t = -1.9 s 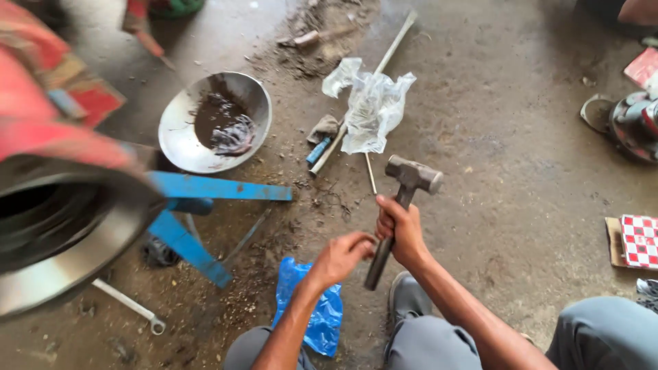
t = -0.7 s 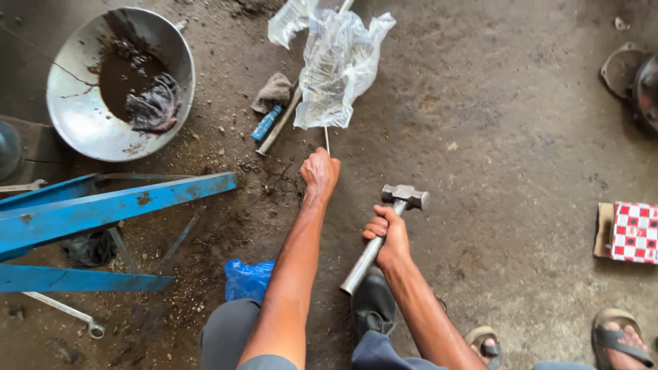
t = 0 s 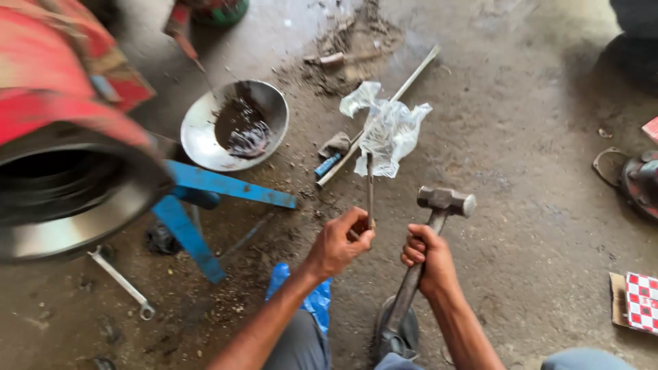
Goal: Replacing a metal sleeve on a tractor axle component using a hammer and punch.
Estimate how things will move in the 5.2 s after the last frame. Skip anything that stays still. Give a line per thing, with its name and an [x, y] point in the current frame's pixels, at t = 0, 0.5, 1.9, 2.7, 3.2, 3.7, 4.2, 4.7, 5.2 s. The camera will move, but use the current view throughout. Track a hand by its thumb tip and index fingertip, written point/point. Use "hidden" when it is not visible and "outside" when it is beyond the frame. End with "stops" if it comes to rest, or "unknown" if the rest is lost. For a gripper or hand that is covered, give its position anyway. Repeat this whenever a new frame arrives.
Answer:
short-handled sledgehammer: [439, 216] [452, 229] [483, 351] [430, 318] [414, 297] [490, 280] [559, 348] [484, 325] [322, 283]
thin metal punch rod: [370, 192] [309, 243] [270, 228] [269, 239] [271, 226] [416, 327] [488, 365] [420, 339] [297, 343]
white patterned rag: hidden hidden hidden outside outside outside [651, 290] [320, 291] [252, 315]
left hand: [371, 234]/[367, 226] [333, 266]/[336, 259] [274, 223]/[304, 224] [267, 228]/[296, 231] [263, 222]/[292, 225] [408, 311]/[408, 310] [495, 259]/[517, 231] [309, 235]/[329, 235] [257, 270]/[267, 263]
right hand: [414, 226]/[425, 242] [405, 255]/[420, 266] [389, 356]/[406, 365] [360, 326]/[379, 349] [359, 306]/[375, 310] [440, 293]/[428, 259] [489, 354]/[468, 322] [427, 340]/[416, 319] [304, 308]/[305, 304]

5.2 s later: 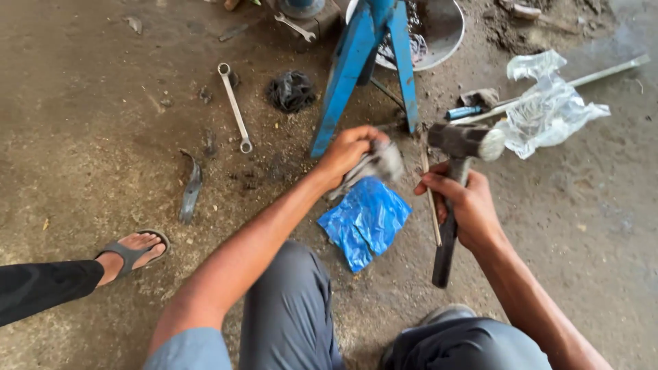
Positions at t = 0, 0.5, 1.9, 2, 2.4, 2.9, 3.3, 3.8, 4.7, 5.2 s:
short-handled sledgehammer: [460, 164] [363, 157] [339, 172] [339, 174] [357, 185] [360, 170] [369, 164] [363, 170] [377, 170] [455, 179]
thin metal punch rod: [430, 192] [358, 195] [343, 209] [345, 210] [365, 216] [367, 198] [366, 187] [362, 195] [369, 193] [395, 132]
white patterned rag: [374, 164] [292, 152] [312, 203] [313, 203] [286, 177] [315, 206] [296, 191] [304, 196] [304, 193] [384, 208]
dark greasy rag: [291, 91] [291, 91] [293, 173] [293, 173] [293, 149] [291, 168] [296, 167] [297, 163] [271, 148] [283, 175]
left hand: [370, 143]/[381, 141] [294, 136]/[292, 127] [318, 181]/[322, 181] [319, 180]/[323, 181] [289, 156]/[294, 154] [331, 185]/[330, 175] [307, 173]/[306, 166] [315, 179]/[320, 169] [313, 162]/[318, 155] [400, 130]/[409, 141]
right hand: [431, 177]/[427, 177] [345, 176]/[346, 179] [327, 190]/[329, 198] [329, 192]/[332, 200] [343, 201]/[347, 206] [346, 186]/[349, 192] [353, 178]/[353, 185] [347, 189]/[356, 194] [356, 186]/[362, 193] [417, 201]/[423, 193]

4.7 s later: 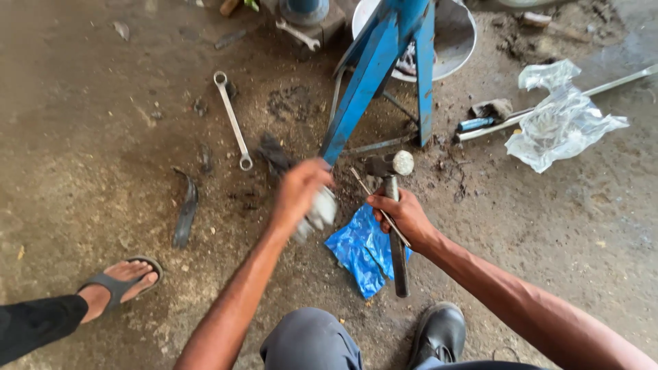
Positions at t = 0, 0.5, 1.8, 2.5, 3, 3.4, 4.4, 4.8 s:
short-handled sledgehammer: [391, 184] [485, 195] outside [597, 331] [530, 293] [513, 340] outside outside
thin metal punch rod: [380, 208] [461, 166] hidden hidden hidden [519, 205] outside outside
white patterned rag: [319, 210] [418, 215] [507, 224] [511, 232] [495, 207] [438, 241] [569, 209] [576, 212]
dark greasy rag: [280, 161] [290, 194] stops
left hand: [322, 176]/[327, 168] [438, 146]/[444, 157] [539, 123]/[540, 157] [551, 120]/[548, 160] [531, 91]/[529, 132] [482, 208]/[457, 208] [630, 104]/[628, 143] [651, 86]/[648, 130]
right hand: [370, 201]/[375, 207] [445, 219]/[450, 210] [594, 239]/[568, 239] [509, 284]/[524, 294] [476, 269]/[500, 276] outside outside [649, 278]/outside

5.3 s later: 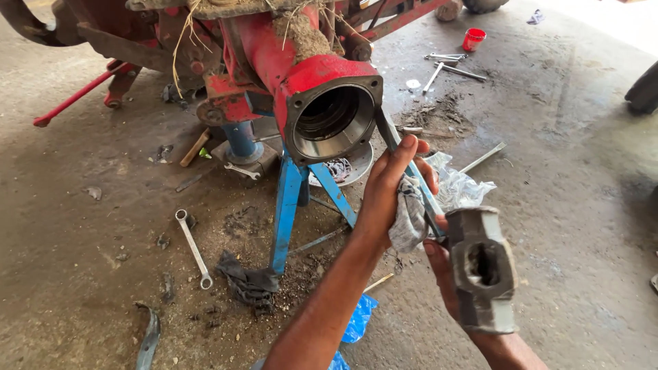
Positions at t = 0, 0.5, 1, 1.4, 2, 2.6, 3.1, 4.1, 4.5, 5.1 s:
short-handled sledgehammer: [479, 269] [499, 263] [503, 266] [504, 267] [498, 286] [486, 300] [475, 304] [450, 291] [478, 294] [489, 287]
white patterned rag: [408, 216] [419, 214] [421, 216] [420, 215] [364, 196] [374, 241] [363, 239] [356, 228] [382, 233] [384, 228]
blue flat chisel: [411, 175] [419, 172] [424, 173] [423, 173] [376, 171] [355, 207] [336, 210] [334, 205] [362, 211] [377, 201]
left hand: [408, 141]/[426, 151] [404, 137]/[420, 148] [409, 140]/[425, 150] [408, 139]/[421, 152] [350, 126]/[363, 138] [347, 162]/[362, 176] [334, 160]/[351, 173] [329, 153]/[345, 165] [363, 164]/[376, 177] [374, 162]/[391, 166]
right hand: [430, 247]/[442, 222] [440, 243]/[452, 215] [442, 247]/[453, 218] [445, 247]/[454, 223] [442, 284]/[447, 296] [427, 292]/[429, 302] [417, 297]/[419, 308] [397, 288]/[406, 301] [416, 287]/[419, 293] [432, 281]/[425, 283]

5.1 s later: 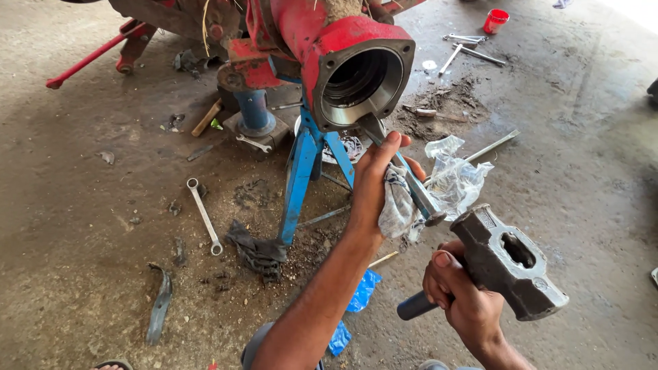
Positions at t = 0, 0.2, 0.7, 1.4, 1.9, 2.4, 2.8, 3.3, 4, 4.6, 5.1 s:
short-handled sledgehammer: [501, 265] [500, 266] [496, 269] [468, 259] [462, 264] [474, 274] [471, 272] [470, 270] [463, 262] [477, 264] [497, 276]
white patterned rag: [398, 203] [396, 205] [393, 205] [388, 203] [385, 203] [387, 202] [390, 202] [388, 202] [387, 203] [385, 200] [388, 167]
blue flat chisel: [402, 169] [402, 169] [400, 170] [397, 167] [394, 168] [394, 169] [392, 166] [393, 167] [390, 167] [391, 166] [395, 120]
left hand: [393, 136]/[408, 142] [388, 139]/[407, 140] [381, 139]/[400, 141] [378, 138]/[396, 140] [376, 138]/[394, 141] [377, 139]/[395, 141] [375, 137]/[393, 139] [374, 137]/[392, 139] [374, 137]/[392, 140] [373, 134]/[391, 137] [378, 79]/[402, 85]
right hand: [443, 258]/[435, 259] [441, 258]/[435, 263] [438, 259]/[431, 265] [418, 254]/[417, 259] [410, 256]/[421, 273] [416, 262]/[430, 278] [415, 261]/[427, 277] [415, 259]/[420, 271] [411, 254]/[416, 268] [418, 255]/[418, 269] [426, 260]/[428, 267]

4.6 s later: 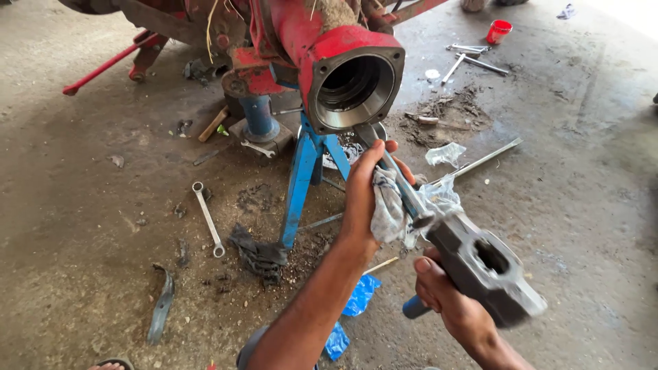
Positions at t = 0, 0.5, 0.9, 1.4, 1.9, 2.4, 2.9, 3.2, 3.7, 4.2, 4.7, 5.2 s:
short-handled sledgehammer: [479, 271] [498, 284] [495, 286] [493, 282] [466, 257] [439, 238] [489, 273] [483, 268] [470, 266] [457, 262] [460, 265] [496, 319]
white patterned rag: [388, 207] [390, 174] [383, 172] [385, 181] [376, 176] [371, 161] [374, 198] [367, 192] [367, 192] [370, 194] [373, 198] [372, 200]
blue flat chisel: [394, 173] [396, 128] [388, 125] [388, 129] [380, 129] [378, 117] [371, 151] [363, 148] [363, 152] [363, 155] [364, 155] [367, 159]
left hand: [376, 142]/[394, 145] [380, 89]/[404, 95] [369, 87]/[395, 88] [364, 92]/[395, 87] [358, 92]/[384, 90] [356, 95]/[380, 95] [358, 116]/[377, 122] [349, 117]/[366, 116] [341, 117]/[361, 117] [337, 122]/[355, 124] stops
right hand: [420, 262]/[420, 276] [427, 266]/[429, 274] [422, 264]/[429, 283] [420, 263]/[417, 272] [403, 246]/[411, 263] [391, 241]/[400, 242] [414, 258]/[426, 263] [412, 254]/[417, 268] [400, 248]/[414, 270] [390, 247]/[402, 260] [391, 245]/[406, 269] [438, 299]/[440, 302]

